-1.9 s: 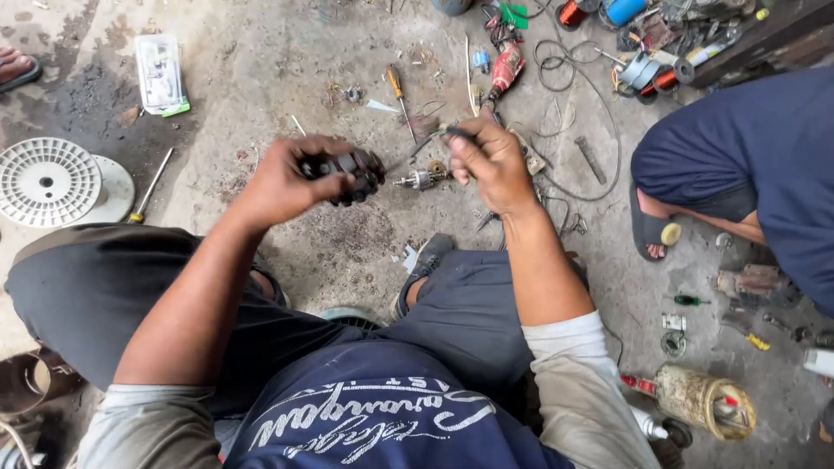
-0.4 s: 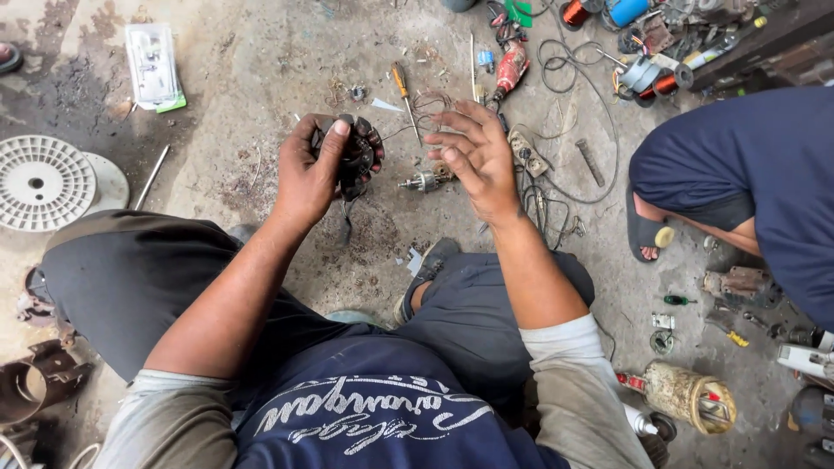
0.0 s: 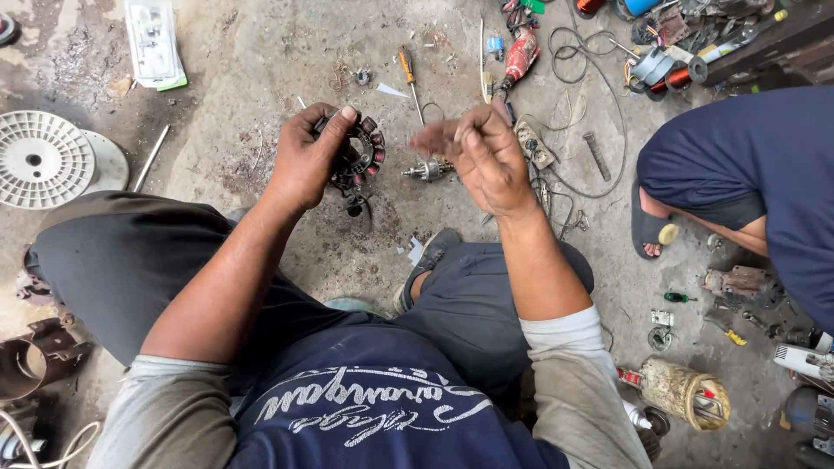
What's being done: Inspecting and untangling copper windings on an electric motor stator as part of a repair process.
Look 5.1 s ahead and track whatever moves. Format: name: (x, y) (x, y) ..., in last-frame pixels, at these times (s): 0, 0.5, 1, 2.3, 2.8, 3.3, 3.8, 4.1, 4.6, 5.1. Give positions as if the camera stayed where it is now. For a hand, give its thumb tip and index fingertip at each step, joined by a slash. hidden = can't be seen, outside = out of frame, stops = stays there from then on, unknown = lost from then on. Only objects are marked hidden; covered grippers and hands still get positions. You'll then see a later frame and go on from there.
black motor stator with copper coils: (352, 150) (371, 169) (372, 153) (373, 166) (370, 160) (357, 142) (358, 148) (365, 162) (361, 162) (396, 176)
tangled thin copper wire: (431, 135) (415, 141) (421, 111) (428, 100) (446, 115) (411, 110) (435, 107) (437, 106) (431, 109) (475, 110)
left hand: (350, 110)/(347, 130) (385, 133)/(373, 149) (361, 120)/(380, 121) (371, 130)/(372, 144) (375, 123)/(369, 141) (345, 94)/(356, 119) (340, 104)/(362, 121) (350, 119)/(373, 138) (350, 121)/(362, 141) (393, 137)/(406, 156)
right hand: (471, 134)/(464, 137) (421, 150)/(413, 146) (446, 122)/(441, 89) (433, 126)/(418, 103) (489, 111)/(479, 109) (404, 155)/(403, 103) (452, 124)/(441, 111) (456, 118)/(443, 108) (445, 128)/(434, 119) (478, 122)/(465, 113)

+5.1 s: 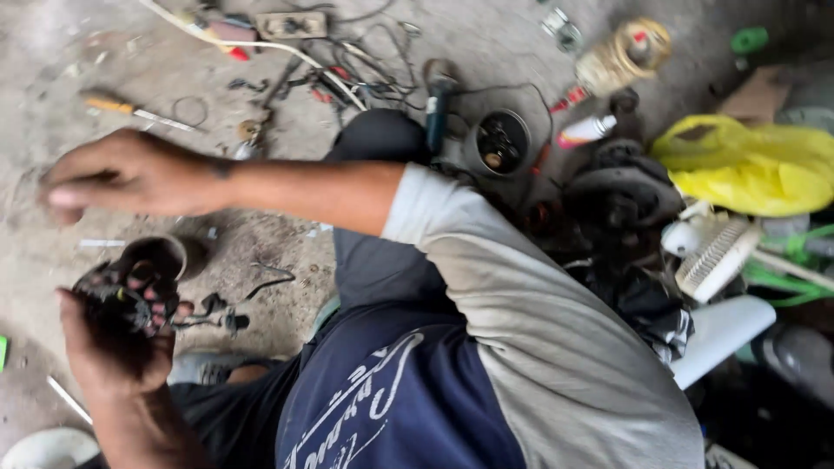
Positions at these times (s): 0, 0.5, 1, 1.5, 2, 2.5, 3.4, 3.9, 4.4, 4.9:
black motor stator with copper coils: (124, 302) (149, 299) (121, 282) (151, 283) (90, 332) (94, 333) (95, 315) (111, 319) (91, 303) (140, 311)
tangled thin copper wire: (48, 198) (67, 194) (72, 198) (93, 205) (113, 232) (175, 280) (77, 248) (181, 278) (77, 213) (53, 209)
left hand: (60, 290)/(101, 281) (80, 282)/(156, 263) (53, 302)/(95, 276) (95, 285)/(132, 274) (11, 327)/(64, 308) (23, 317)/(77, 312) (2, 308)/(52, 295) (40, 298)/(82, 295) (13, 289)/(66, 282) (93, 286)/(120, 284)
right hand: (67, 203)/(50, 208) (88, 197)/(64, 201) (94, 170)/(82, 176) (94, 182)/(83, 189) (102, 187)/(92, 208) (182, 283)/(174, 285) (85, 235)/(66, 236) (181, 282)/(195, 285) (106, 235)/(51, 209) (76, 191)/(56, 203)

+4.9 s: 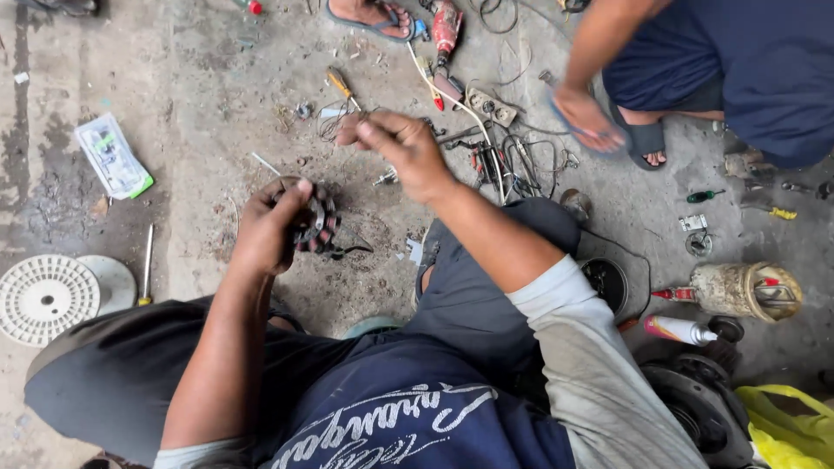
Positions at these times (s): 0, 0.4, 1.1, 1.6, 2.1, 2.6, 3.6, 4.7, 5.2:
black motor stator with copper coils: (310, 219) (307, 204) (294, 193) (287, 201) (307, 207) (301, 219) (327, 221) (288, 211) (286, 205)
tangled thin copper wire: (341, 126) (341, 157) (334, 148) (341, 157) (367, 143) (380, 246) (357, 148) (377, 174) (345, 183)
left hand: (306, 183)/(313, 192) (296, 166)/(309, 181) (267, 157)/(289, 170) (265, 168)/(286, 181) (312, 182)/(308, 183) (289, 173)/(294, 206) (312, 192)/(327, 200) (272, 158)/(284, 188) (279, 160)/(286, 184)
right hand: (362, 126)/(346, 124) (355, 204)/(341, 176) (356, 162)/(341, 157) (369, 147)/(359, 153) (401, 131)/(388, 134) (397, 243)/(379, 255) (366, 181)/(358, 171) (385, 170)/(383, 174) (353, 207)/(351, 196)

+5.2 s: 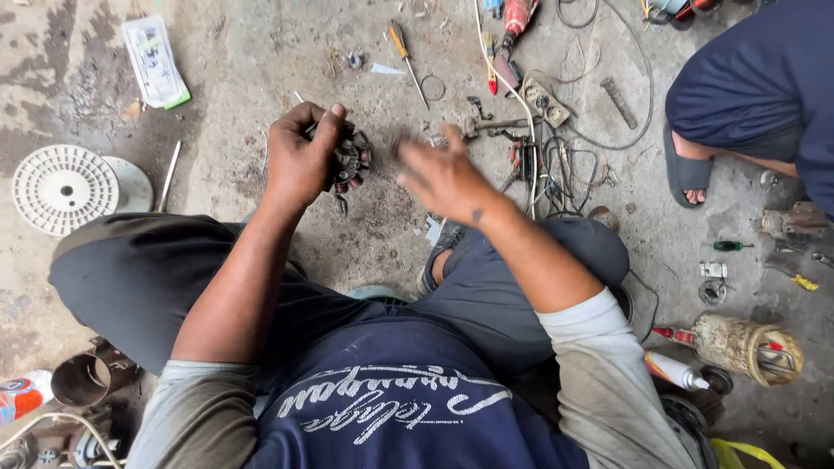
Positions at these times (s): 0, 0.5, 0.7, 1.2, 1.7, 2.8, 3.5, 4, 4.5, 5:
black motor stator with copper coils: (343, 158) (346, 144) (347, 157) (346, 172) (352, 162) (327, 149) (318, 149) (325, 154) (314, 154) (356, 146)
tangled thin copper wire: (401, 147) (436, 175) (418, 163) (413, 156) (405, 104) (397, 226) (405, 154) (370, 182) (390, 177) (418, 92)
left hand: (346, 110)/(346, 136) (335, 111)/(333, 112) (342, 113)/(347, 137) (370, 140)/(357, 156) (371, 129)/(355, 143) (327, 101)/(313, 126) (326, 101)/(312, 117) (342, 117)/(317, 122) (332, 119)/(309, 126) (374, 109)/(345, 122)
right hand: (405, 174)/(405, 162) (440, 173)/(436, 182) (451, 170)/(423, 179) (418, 162)/(411, 161) (427, 137)/(400, 96) (411, 227)/(404, 236) (406, 148)/(404, 156) (373, 192)/(374, 189) (396, 169)/(389, 183) (439, 126)/(422, 107)

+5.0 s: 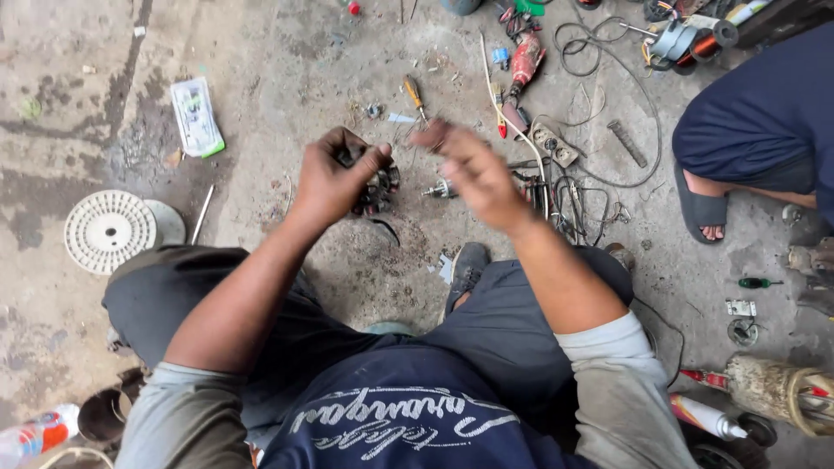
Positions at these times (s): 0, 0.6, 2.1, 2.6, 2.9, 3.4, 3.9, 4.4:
black motor stator with copper coils: (371, 182) (366, 184) (369, 191) (364, 191) (367, 192) (368, 189) (352, 180) (360, 186)
tangled thin copper wire: (426, 134) (417, 209) (433, 191) (443, 177) (426, 186) (426, 186) (429, 229) (399, 232)
left hand: (388, 150)/(362, 162) (387, 154)/(365, 161) (363, 141)/(361, 177) (354, 141)/(354, 174) (358, 147)/(358, 176) (356, 140)/(359, 173) (328, 129)/(343, 155) (350, 141)/(344, 172)
right hand: (444, 162)/(430, 147) (416, 206)/(424, 224) (437, 185)/(427, 192) (451, 173)/(445, 187) (477, 202)/(446, 196) (438, 182)/(432, 183) (427, 230)/(431, 239) (395, 233)/(399, 237)

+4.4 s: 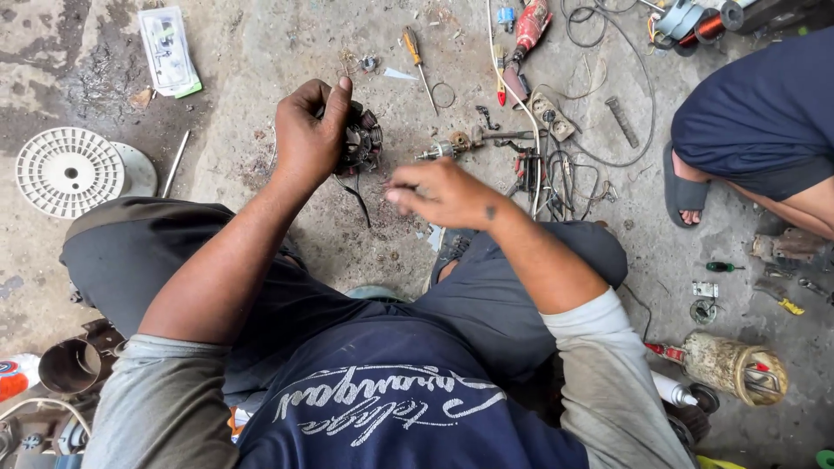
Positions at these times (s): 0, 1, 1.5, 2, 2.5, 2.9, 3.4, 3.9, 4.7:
black motor stator with copper coils: (354, 139) (355, 155) (339, 155) (338, 149) (354, 118) (368, 136) (348, 127) (350, 131) (361, 172)
tangled thin copper wire: (396, 194) (435, 111) (420, 153) (409, 178) (440, 166) (433, 88) (403, 190) (402, 235) (432, 142)
left hand: (345, 85)/(336, 122) (347, 101)/(350, 135) (324, 97)/(328, 124) (336, 125)/(336, 117) (336, 71)/(332, 93) (370, 91)/(367, 108) (344, 77)/(339, 101) (353, 89)/(341, 104) (385, 135)/(374, 147)
right hand: (392, 195)/(395, 199) (461, 133)/(438, 90) (419, 157)/(424, 167) (409, 195)/(411, 203) (444, 172)/(446, 175) (432, 130)/(421, 88) (403, 189)/(414, 200) (419, 231)/(402, 244) (445, 137)/(450, 155)

